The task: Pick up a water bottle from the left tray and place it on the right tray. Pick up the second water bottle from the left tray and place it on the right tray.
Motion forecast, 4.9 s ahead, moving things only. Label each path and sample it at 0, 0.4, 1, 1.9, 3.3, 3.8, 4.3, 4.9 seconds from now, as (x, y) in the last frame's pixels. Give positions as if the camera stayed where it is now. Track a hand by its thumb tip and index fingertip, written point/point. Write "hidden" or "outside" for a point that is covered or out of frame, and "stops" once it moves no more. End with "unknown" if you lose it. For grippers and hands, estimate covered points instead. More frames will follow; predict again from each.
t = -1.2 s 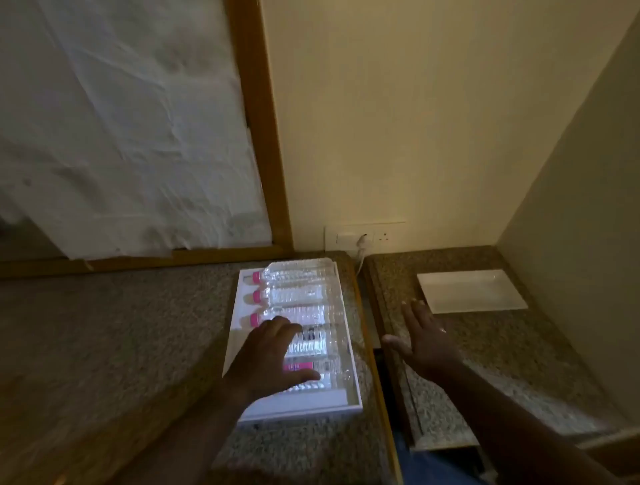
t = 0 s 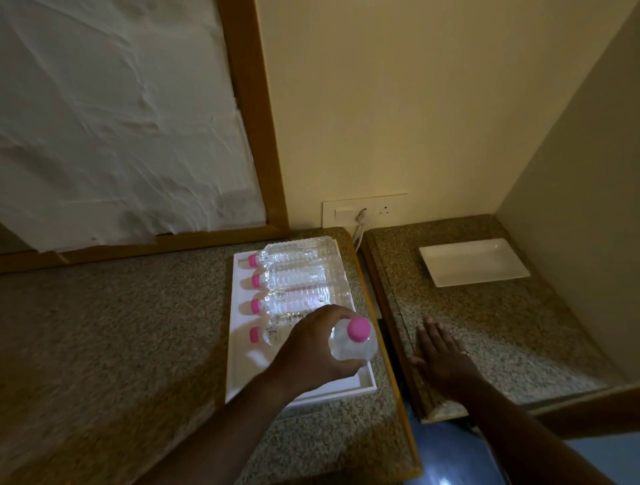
clear water bottle with pink cap: (352, 342) (355, 330) (496, 229) (519, 235) stops
clear water bottle with pink cap: (285, 330) (285, 330) (285, 330) hidden (304, 332) (318, 314) (341, 304) (408, 258)
left hand: (369, 361)/(358, 317) (373, 357)/(357, 315) (513, 245)/(496, 217) (534, 251)/(512, 222) (296, 356)/(288, 315) (321, 335)/(313, 282) (365, 313)/(340, 280) (436, 264)/(411, 235)
right hand: (417, 353)/(424, 325) (417, 355)/(427, 329) (496, 331)/(507, 300) (496, 330)/(508, 302) (428, 346)/(427, 324) (426, 346)/(426, 324) (426, 347)/(425, 323) (464, 338)/(470, 318)

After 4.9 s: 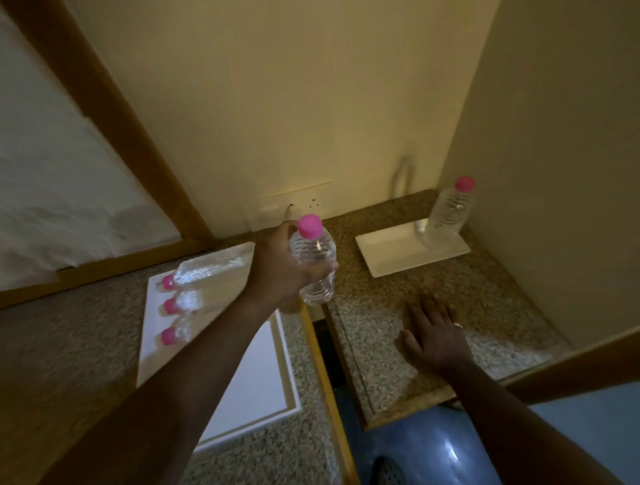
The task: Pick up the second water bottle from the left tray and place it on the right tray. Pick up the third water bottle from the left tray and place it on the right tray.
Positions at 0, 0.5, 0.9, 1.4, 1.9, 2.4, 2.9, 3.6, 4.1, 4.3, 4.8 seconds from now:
clear water bottle with pink cap: (314, 260) (420, 211) (419, 213) (416, 219) stops
clear water bottle with pink cap: (198, 326) (198, 326) (198, 326) (198, 326) (198, 326) (219, 322) (213, 370) (207, 336) (234, 329) (236, 328) (338, 242)
left hand: (337, 264)/(312, 234) (440, 217)/(415, 192) (438, 222)/(418, 196) (431, 231)/(405, 196) (303, 295)/(276, 260) (224, 342)/(214, 304) (214, 393)/(203, 346) (237, 336)/(215, 296) (271, 337)/(242, 294) (269, 336)/(242, 296) (358, 254)/(328, 221)
right hand: (404, 330)/(412, 306) (421, 319)/(424, 291) (424, 316)/(427, 290) (425, 314)/(427, 290) (387, 345)/(387, 324) (360, 359)/(363, 338) (352, 357)/(358, 337) (348, 346)/(359, 333) (358, 352)/(359, 330) (356, 353)/(359, 329) (395, 328)/(404, 310)

